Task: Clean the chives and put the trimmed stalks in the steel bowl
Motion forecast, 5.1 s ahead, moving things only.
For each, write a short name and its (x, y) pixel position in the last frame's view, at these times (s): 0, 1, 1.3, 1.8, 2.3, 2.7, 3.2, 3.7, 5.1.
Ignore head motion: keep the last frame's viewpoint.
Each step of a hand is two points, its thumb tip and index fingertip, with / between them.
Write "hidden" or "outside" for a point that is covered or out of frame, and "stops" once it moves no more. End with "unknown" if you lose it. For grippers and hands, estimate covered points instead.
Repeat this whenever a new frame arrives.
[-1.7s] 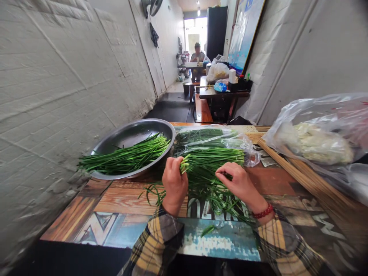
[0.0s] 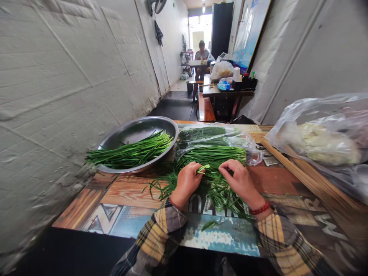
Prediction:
bunch of green chives: (200, 171) (198, 169) (196, 168) (197, 170) (197, 170) (207, 177) (199, 166) (204, 170) (204, 172)
left hand: (203, 170)/(202, 175) (202, 169)/(204, 166) (202, 166)/(205, 161) (202, 168)/(208, 165) (204, 167)/(207, 165) (210, 177)/(213, 170) (200, 167)/(201, 168) (204, 170)/(206, 169) (205, 172)/(209, 173)
right hand: (221, 168)/(221, 172) (225, 165)/(223, 167) (226, 165)/(224, 167) (224, 167)/(221, 169) (217, 181)/(220, 180) (219, 175)/(217, 175) (237, 157)/(232, 153) (225, 163)/(222, 162) (223, 167)/(221, 157)

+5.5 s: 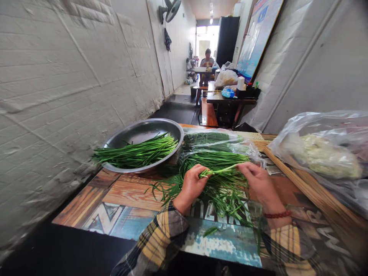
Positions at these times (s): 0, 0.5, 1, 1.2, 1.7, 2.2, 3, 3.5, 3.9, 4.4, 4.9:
bunch of green chives: (206, 175) (195, 168) (195, 169) (196, 169) (196, 169) (211, 182) (195, 168) (204, 180) (216, 184) (208, 176) (209, 177)
left hand: (210, 173)/(211, 176) (200, 164)/(204, 164) (201, 164)/(204, 164) (202, 165)/(205, 165) (202, 164)/(206, 165) (213, 177)/(217, 170) (193, 167)/(196, 162) (203, 172)/(207, 169) (214, 180)/(219, 176) (212, 175)/(212, 180) (214, 177)/(214, 180)
right hand: (240, 166)/(237, 165) (243, 163)/(242, 166) (272, 158)/(272, 157) (286, 159)/(287, 159) (239, 165)/(241, 163) (224, 174)/(224, 173) (226, 177)/(229, 180) (232, 167)/(231, 168) (226, 172)/(223, 168) (230, 171)/(226, 167) (220, 178)/(219, 165)

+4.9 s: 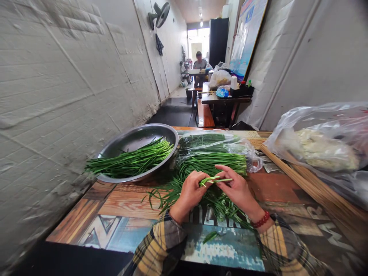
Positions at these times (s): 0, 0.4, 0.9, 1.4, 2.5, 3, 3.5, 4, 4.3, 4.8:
bunch of green chives: (206, 181) (202, 178) (204, 179) (204, 180) (204, 179) (208, 183) (207, 181) (191, 174) (195, 175) (202, 177)
left hand: (211, 181)/(211, 184) (206, 176)/(204, 184) (207, 178)/(206, 184) (208, 178)/(206, 185) (207, 177)/(206, 183) (206, 181)/(208, 185) (203, 179)/(208, 180) (196, 169)/(200, 170) (199, 171)/(204, 172) (204, 177)/(205, 178)
right hand: (217, 182)/(215, 168) (233, 170)/(230, 162) (221, 178)/(220, 179) (232, 168)/(229, 170) (241, 164)/(236, 170) (229, 168)/(227, 173) (224, 172)/(224, 176) (231, 168)/(229, 167) (229, 171)/(228, 168) (244, 165)/(243, 164)

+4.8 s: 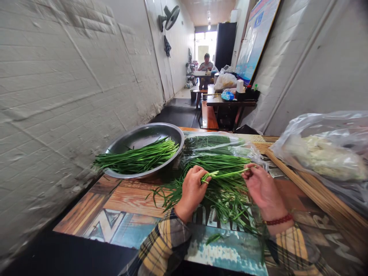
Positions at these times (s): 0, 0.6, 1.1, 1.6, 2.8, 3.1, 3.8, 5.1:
bunch of green chives: (207, 177) (208, 179) (204, 175) (197, 170) (225, 177) (221, 181) (232, 185) (217, 205)
left hand: (209, 177)/(210, 179) (207, 177)/(210, 180) (203, 175)/(206, 178) (199, 172)/(198, 177) (238, 174)/(233, 182) (234, 183)/(227, 190) (242, 184)/(241, 186) (227, 196)/(222, 204)
right hand: (250, 167)/(249, 167) (238, 169)/(237, 168) (260, 164)/(259, 165) (276, 162)/(278, 166) (271, 176)/(259, 174) (299, 171)/(285, 170) (275, 185)/(269, 179) (253, 192)/(242, 186)

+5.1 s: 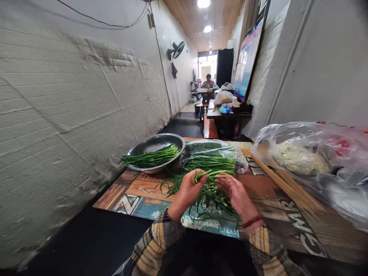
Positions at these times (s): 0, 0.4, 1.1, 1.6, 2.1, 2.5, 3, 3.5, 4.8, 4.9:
bunch of green chives: (201, 182) (206, 186) (204, 191) (205, 197) (195, 195) (193, 200) (187, 201) (187, 213) (165, 192) (164, 192)
left hand: (207, 176)/(205, 183) (212, 184)/(209, 191) (212, 188)/(206, 196) (206, 196)/(207, 200) (201, 191)/(199, 197) (196, 189)/(197, 195) (198, 194)/(197, 201) (198, 202)/(194, 207) (143, 180)/(144, 186) (143, 181)/(144, 186)
right hand: (228, 177)/(223, 176) (215, 185)/(213, 185) (213, 187)/(210, 189) (213, 194)/(211, 193) (224, 184)/(221, 189) (208, 198)/(206, 200) (199, 187)/(191, 182) (182, 203)/(175, 186) (210, 193)/(206, 194) (214, 190)/(211, 192)

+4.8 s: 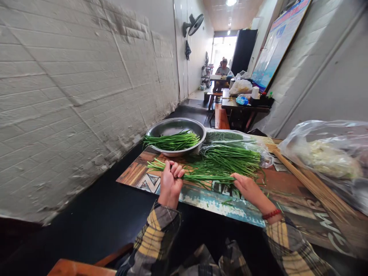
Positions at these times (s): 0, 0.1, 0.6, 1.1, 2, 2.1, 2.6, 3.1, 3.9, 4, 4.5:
bunch of green chives: (190, 174) (189, 174) (191, 173) (193, 174) (189, 176) (190, 176) (194, 180) (220, 174) (249, 171) (244, 174) (241, 180)
left hand: (168, 160)/(172, 165) (167, 160)/(170, 166) (172, 160)/(176, 164) (175, 161)/(179, 164) (172, 162)/(175, 165) (172, 162)/(175, 165) (185, 159)/(189, 167) (214, 183)/(217, 183) (186, 170)/(188, 173) (194, 175)/(196, 178) (192, 175)/(194, 181)
right hand: (234, 180)/(229, 180) (239, 178)/(234, 179) (231, 176)/(229, 178) (206, 186)/(205, 188) (207, 186)/(206, 189) (208, 183)/(207, 190) (218, 175)/(218, 160) (237, 159)/(226, 163) (282, 147)/(284, 156) (278, 147)/(281, 156) (277, 146)/(278, 155)

